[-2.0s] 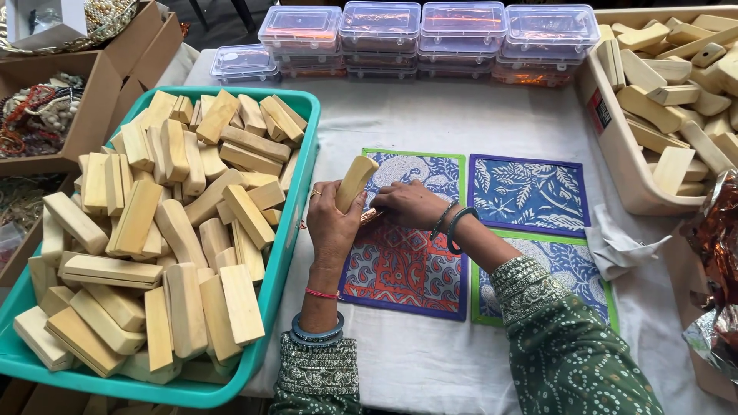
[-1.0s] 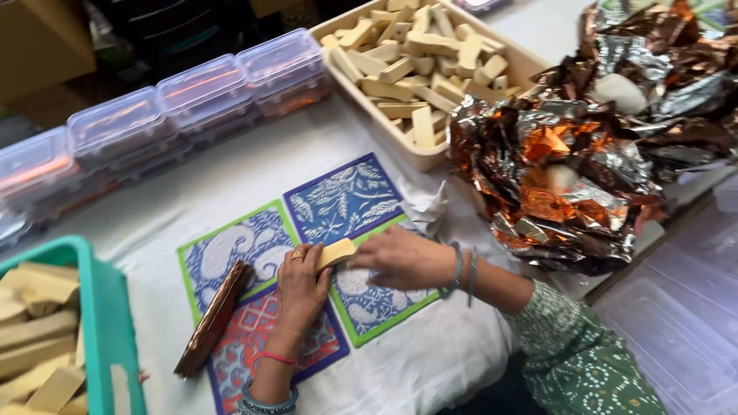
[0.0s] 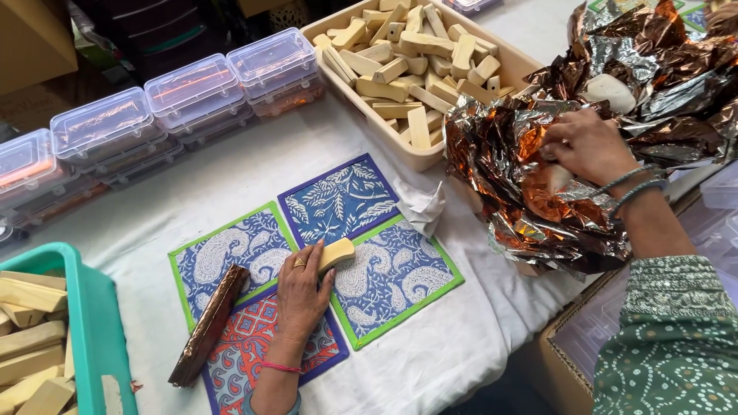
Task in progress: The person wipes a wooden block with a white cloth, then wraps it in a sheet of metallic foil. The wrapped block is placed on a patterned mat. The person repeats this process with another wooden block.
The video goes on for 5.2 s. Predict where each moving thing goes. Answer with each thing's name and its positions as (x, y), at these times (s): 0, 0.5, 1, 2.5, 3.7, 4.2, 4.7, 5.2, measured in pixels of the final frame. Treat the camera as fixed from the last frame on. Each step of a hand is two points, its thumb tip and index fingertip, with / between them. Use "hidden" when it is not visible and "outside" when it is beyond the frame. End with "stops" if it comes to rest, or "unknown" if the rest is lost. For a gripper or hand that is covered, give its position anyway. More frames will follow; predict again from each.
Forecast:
pale wooden block: (331, 255) (331, 253) hidden (325, 255) (379, 227) (397, 206) (368, 216) (345, 244)
copper and silver foil sheet: (535, 144) (514, 140) (317, 217) (250, 257) (349, 266) (360, 268) (362, 277) (352, 287)
left hand: (334, 272)/(319, 241) (334, 269)/(316, 238) (294, 257)/(300, 226) (232, 252)/(240, 243) (307, 244)/(317, 245) (314, 250)/(310, 237) (322, 248)/(322, 236) (323, 247)/(307, 223)
right hand: (548, 155)/(548, 147) (557, 112)/(547, 111) (394, 212)/(390, 217) (337, 254)/(330, 231) (380, 223)/(370, 228) (396, 221)/(406, 202) (349, 245)/(360, 227) (326, 273)/(336, 247)

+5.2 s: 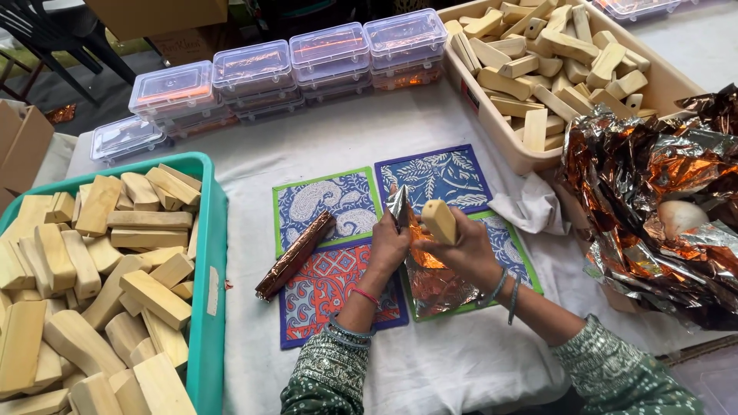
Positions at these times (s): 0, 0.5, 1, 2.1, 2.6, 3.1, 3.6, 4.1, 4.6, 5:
pale wooden block: (439, 222) (462, 188) (459, 186) (416, 204) (415, 206) (424, 206) (424, 203) (425, 205) (416, 204) (412, 199)
copper and silver foil sheet: (434, 265) (436, 244) (431, 251) (435, 256) (435, 254) (430, 254) (434, 253) (439, 252) (435, 251) (418, 241)
left hand: (409, 222)/(400, 196) (405, 224)/(395, 202) (426, 222)/(416, 194) (445, 249)/(427, 217) (436, 257)/(424, 233) (414, 218)/(407, 192) (410, 220)/(408, 194) (410, 221)/(406, 196) (385, 203)/(368, 172) (385, 197)/(387, 192)
right hand: (415, 244)/(430, 223) (446, 201)/(457, 188) (452, 200)/(465, 190) (420, 214)/(412, 194) (425, 206)/(421, 188) (439, 189)/(441, 174) (436, 189)/(442, 187) (439, 194)/(438, 189) (432, 209)/(428, 187) (430, 202)/(430, 187)

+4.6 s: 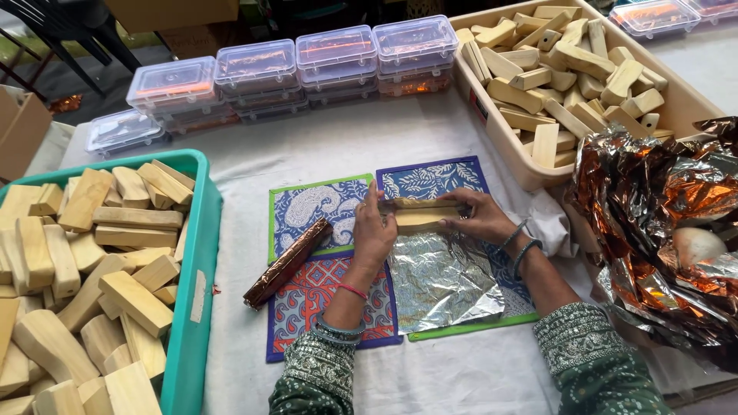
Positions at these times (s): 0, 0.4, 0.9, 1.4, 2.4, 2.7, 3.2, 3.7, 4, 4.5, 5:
copper and silver foil sheet: (441, 267) (424, 256) (417, 253) (423, 251) (422, 248) (417, 248) (423, 247) stops
left hand: (392, 215)/(376, 183) (392, 209)/(394, 204) (382, 210)/(381, 196) (410, 224)/(416, 207) (416, 220)/(410, 195) (397, 223)/(400, 196) (407, 221)/(411, 195) (406, 217)/(412, 195) (402, 223)/(391, 183) (410, 221)/(413, 193) (405, 230)/(401, 188)
right hand: (440, 224)/(437, 201) (438, 217)/(439, 202) (446, 207)/(443, 202) (446, 218)/(447, 218) (439, 219)/(440, 203) (443, 222)/(442, 202) (445, 218)/(443, 198) (438, 212)/(440, 188) (440, 213)/(440, 197) (442, 214)/(442, 198) (441, 220)/(438, 200)

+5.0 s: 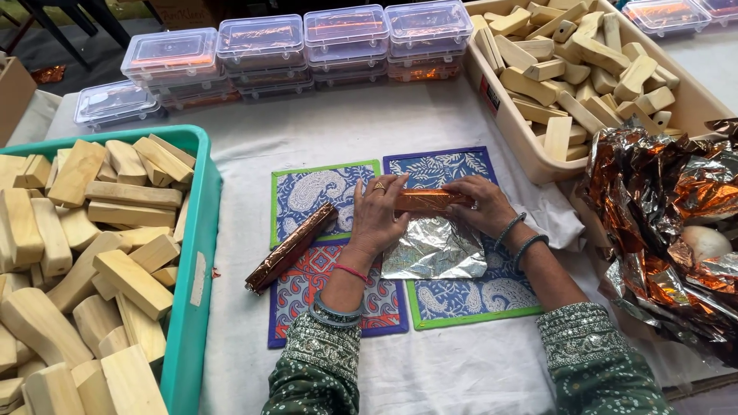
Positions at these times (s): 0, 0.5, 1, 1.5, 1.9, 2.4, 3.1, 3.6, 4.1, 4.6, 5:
pale wooden block: (426, 202) (427, 203) (427, 214) (426, 208) (429, 209) (423, 210) (426, 220) (426, 230) (419, 238) (422, 242) (413, 239)
copper and silver foil sheet: (430, 235) (432, 234) (434, 236) (432, 230) (437, 225) (429, 225) (428, 227) (426, 231) (419, 238) (422, 242) (413, 239)
left hand: (409, 219)/(407, 175) (410, 215)/(414, 195) (406, 221)/(409, 211) (416, 221)/(412, 198) (415, 224)/(415, 201) (408, 219)/(412, 201) (407, 222)/(409, 214) (414, 230)/(409, 222) (416, 248)/(411, 226) (419, 265)/(416, 234) (408, 260)/(399, 237)
right hand: (447, 210)/(445, 189) (444, 215)/(445, 197) (444, 221)/(441, 208) (444, 219)/(436, 193) (460, 214)/(449, 197) (445, 214)/(439, 200) (440, 221)/(440, 209) (441, 240)/(442, 218) (440, 246)/(436, 230) (443, 257)/(436, 234) (435, 254)/(428, 232)

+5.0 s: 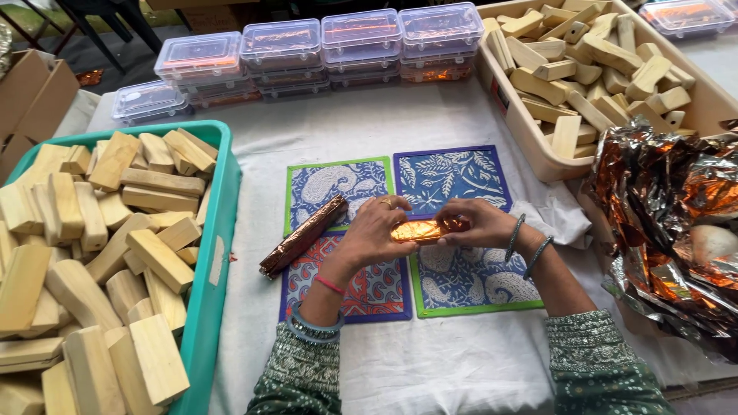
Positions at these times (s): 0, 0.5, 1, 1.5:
pale wooden block: (420, 231) (383, 245) (320, 246) (313, 239)
copper and silver foil sheet: (420, 231) (383, 245) (320, 246) (313, 239)
left hand: (414, 250)/(407, 229) (374, 267)/(360, 261) (303, 273)/(299, 263) (295, 278)/(276, 255)
right hand: (440, 246)/(434, 225) (413, 246)/(400, 224) (350, 233)/(348, 223) (336, 228)/(343, 211)

